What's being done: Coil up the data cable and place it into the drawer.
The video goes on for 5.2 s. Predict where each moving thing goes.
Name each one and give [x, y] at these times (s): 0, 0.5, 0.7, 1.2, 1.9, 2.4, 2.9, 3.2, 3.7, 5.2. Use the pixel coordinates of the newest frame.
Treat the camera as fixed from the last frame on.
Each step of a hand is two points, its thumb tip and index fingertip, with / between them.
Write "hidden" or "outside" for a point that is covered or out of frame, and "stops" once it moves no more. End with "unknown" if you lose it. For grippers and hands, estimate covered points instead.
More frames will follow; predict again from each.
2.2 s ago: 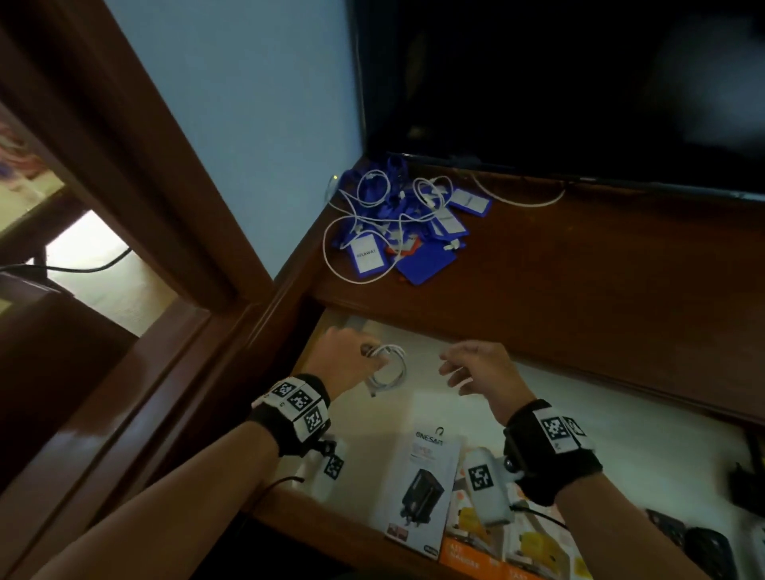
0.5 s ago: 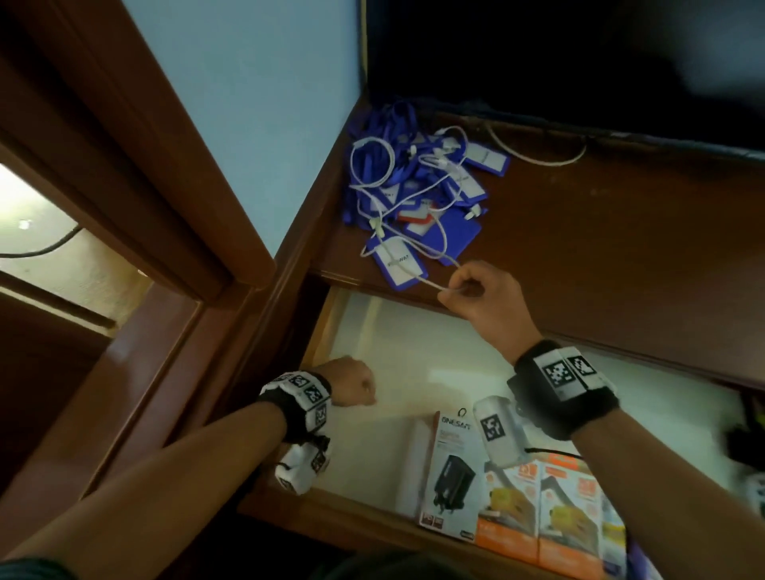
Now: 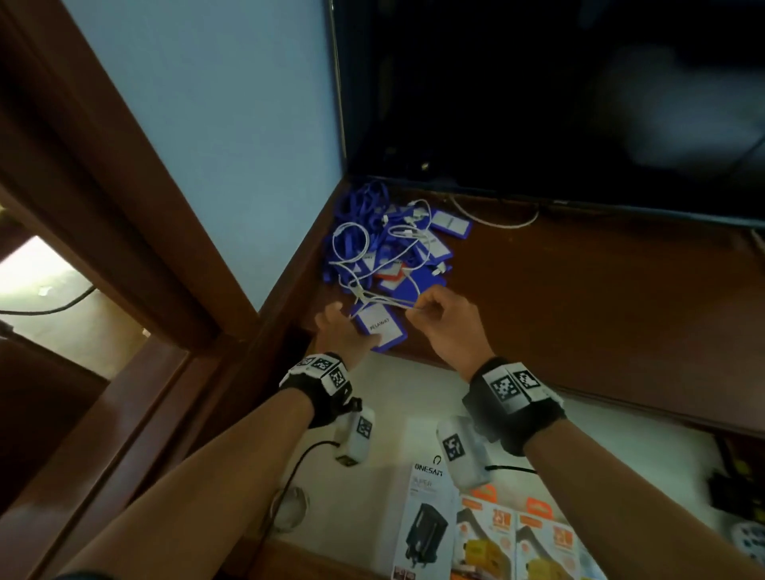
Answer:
white data cable: [382, 291] [391, 269] [398, 244] [434, 198] [569, 143] [597, 222] [623, 293] [594, 246] [531, 264] [675, 406]
white data cable: [365, 240] [365, 240] [365, 240] [365, 240] [382, 235] [389, 216] [380, 153] [400, 184] [406, 222] [405, 234]
left hand: [379, 337]/[340, 305] [368, 331]/[355, 307] [369, 331]/[353, 322] [369, 325]/[352, 311] [332, 210]/[338, 221] [329, 100]/[336, 95] [388, 104]/[392, 87] [384, 132]/[409, 114] [425, 201]/[421, 176] [696, 402]/[699, 411]
right hand: [411, 311]/[419, 316] [413, 233]/[416, 249] [409, 200]/[414, 220] [453, 145]/[449, 160] [705, 111]/[696, 104] unknown

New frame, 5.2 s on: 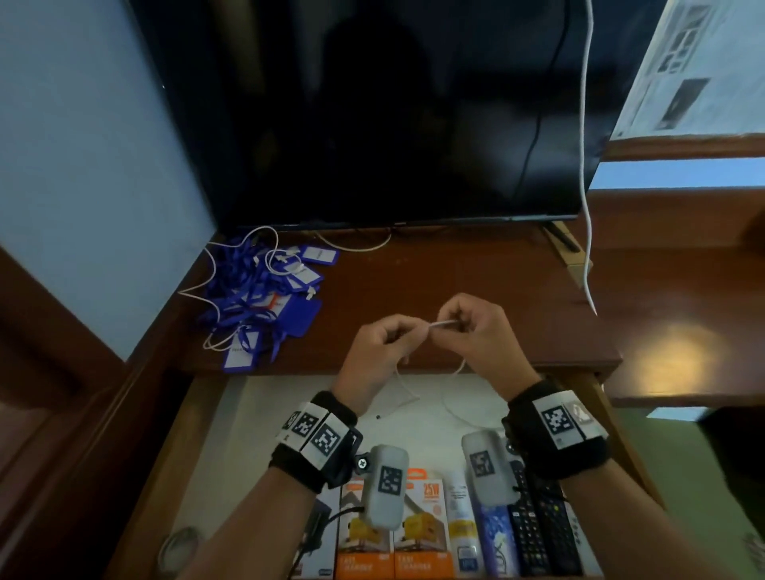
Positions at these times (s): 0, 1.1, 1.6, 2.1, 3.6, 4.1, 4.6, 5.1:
white data cable: [436, 341] [476, 277] [477, 260] [525, 254] [485, 259] [363, 293] [285, 289] [275, 312]
left hand: [421, 327]/[429, 334] [349, 299]/[364, 314] [367, 286]/[381, 298] [427, 258]/[439, 271] [383, 237]/[411, 236] [339, 236]/[365, 234] [270, 253]/[269, 299] [255, 288]/[242, 318]
right hand: [428, 331]/[440, 331] [500, 294]/[514, 299] [496, 283]/[507, 289] [541, 287]/[553, 291] [505, 283]/[525, 287] [378, 307]/[386, 317] [285, 264]/[293, 253] [294, 284]/[288, 305]

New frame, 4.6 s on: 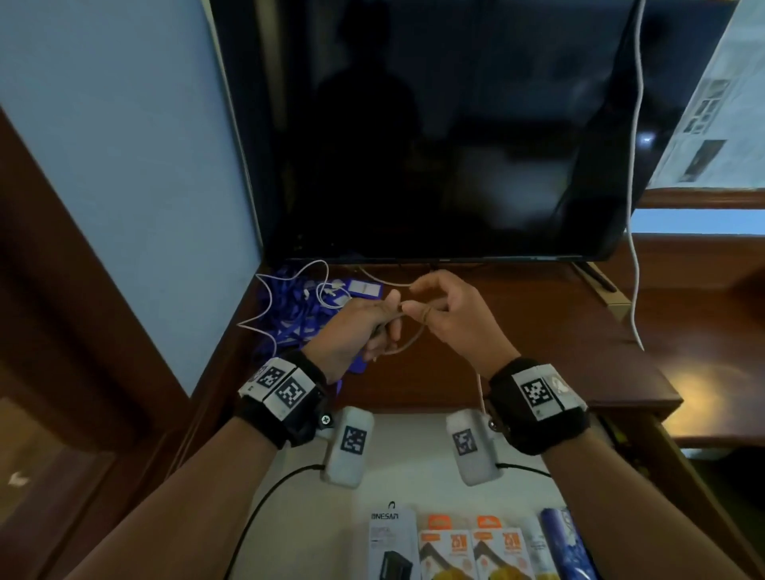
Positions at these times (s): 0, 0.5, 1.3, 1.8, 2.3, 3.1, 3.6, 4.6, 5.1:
white data cable: [409, 329] [395, 351] [354, 335] [367, 376] [402, 394] [372, 382] [347, 362] [372, 403] [383, 406]
left hand: [397, 293]/[397, 339] [371, 327]/[369, 358] [308, 322]/[314, 335] [351, 339]/[370, 360] [392, 365]/[409, 399] [352, 350]/[346, 384] [323, 347]/[332, 361] [365, 370]/[381, 392] [381, 380]/[391, 411]
right hand: [408, 303]/[411, 293] [413, 324]/[405, 345] [423, 391]/[432, 397] [391, 398]/[399, 419] [418, 361]/[419, 377] [396, 387]/[404, 386] [389, 408]/[405, 407] [404, 400]/[413, 400] [395, 398]/[408, 398]

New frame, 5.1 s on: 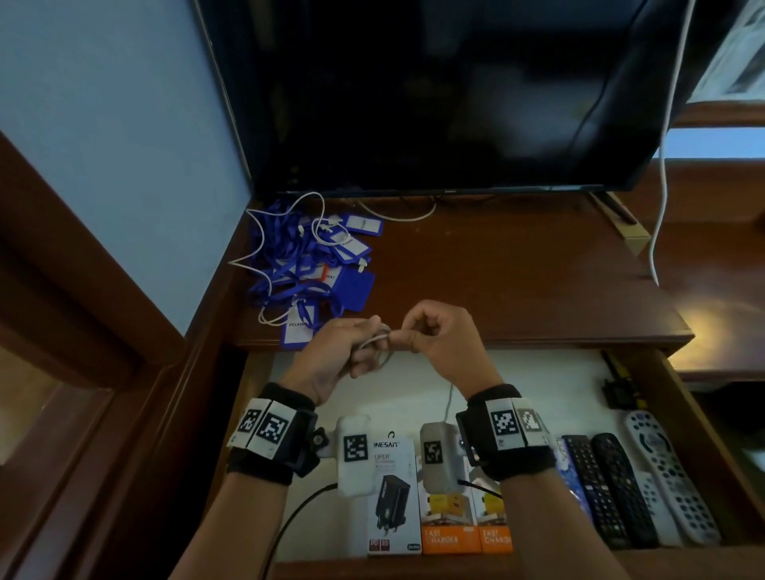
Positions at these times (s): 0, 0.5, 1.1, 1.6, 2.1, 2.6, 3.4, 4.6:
white data cable: [378, 343] [382, 345] [324, 302] [367, 330] [377, 369] [395, 365] [374, 360] [406, 356]
left hand: [376, 316]/[386, 348] [367, 308]/[366, 339] [294, 286]/[314, 291] [363, 311]/[381, 334] [371, 325]/[375, 351] [388, 336]/[399, 336] [359, 351]/[368, 338] [396, 348]/[403, 337]
right hand: [391, 335]/[404, 335] [399, 329]/[398, 335] [391, 341]/[392, 348] [374, 336]/[371, 335] [371, 339]/[379, 346] [396, 333]/[407, 357] [413, 349]/[409, 352] [417, 357]/[412, 363]

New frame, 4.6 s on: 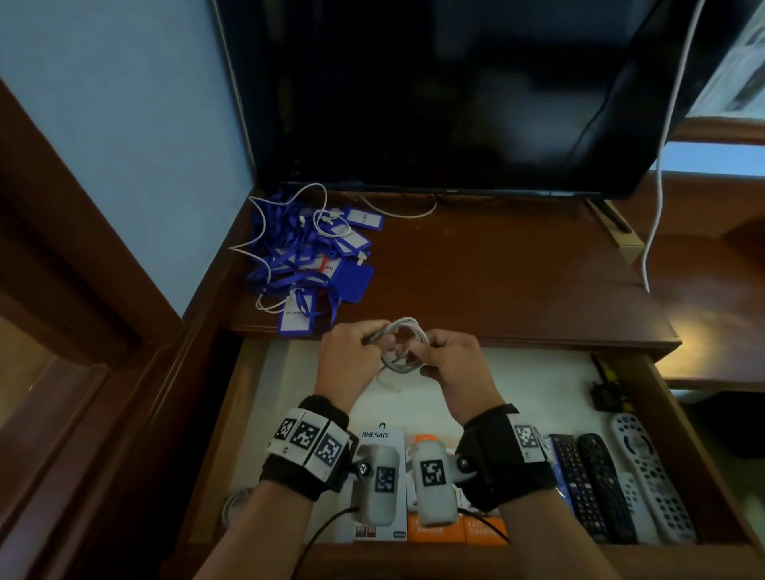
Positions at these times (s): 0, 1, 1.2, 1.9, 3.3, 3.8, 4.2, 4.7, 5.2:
white data cable: [402, 344] [406, 325] [406, 328] [383, 331] [395, 344] [399, 347] [403, 349] [399, 367] [394, 362]
left hand: [393, 336]/[400, 326] [388, 314]/[391, 292] [387, 317]/[390, 296] [370, 327]/[377, 310] [379, 347]/[390, 344] [386, 352]/[393, 343] [389, 356]/[397, 351] [387, 369]/[396, 380] [381, 355]/[393, 367]
right hand: [412, 347]/[408, 351] [419, 341]/[422, 333] [424, 347]/[423, 350] [411, 351]/[416, 357] [404, 355]/[404, 362] [414, 352]/[405, 357] [415, 353]/[412, 359] [410, 368]/[406, 373] [410, 362]/[408, 368]

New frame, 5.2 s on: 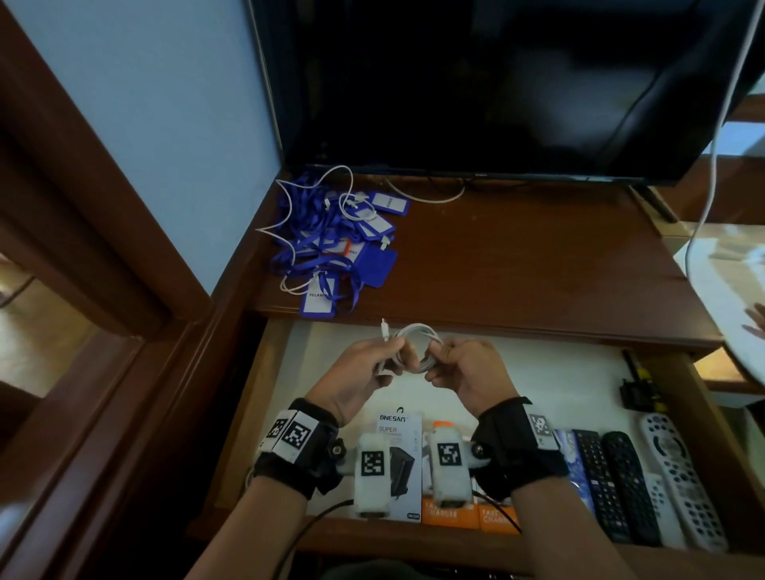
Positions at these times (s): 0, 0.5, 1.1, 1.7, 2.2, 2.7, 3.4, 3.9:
white data cable: [414, 347] [392, 348] [315, 379] hidden hidden [259, 428] [259, 428] hidden
white data cable: [312, 201] [312, 201] [312, 201] [312, 201] [312, 201] [307, 213] [330, 207] [391, 176]
blue badge holder with lanyard: [319, 294] [319, 294] [319, 294] [319, 294] [319, 294] [319, 326] [313, 343] [306, 366]
left hand: [401, 340]/[413, 352] [382, 345]/[383, 350] [316, 372]/[308, 377] [281, 413]/[283, 412] [285, 422]/[287, 414] [281, 334]/[282, 313] [338, 242]/[293, 219] [360, 189]/[352, 161]
right hand: [430, 348]/[428, 354] [407, 353]/[406, 357] [366, 341]/[368, 349] [314, 312]/[305, 314] [306, 300]/[298, 277] [304, 294]/[309, 300] [337, 215]/[345, 225] [410, 144]/[415, 157]

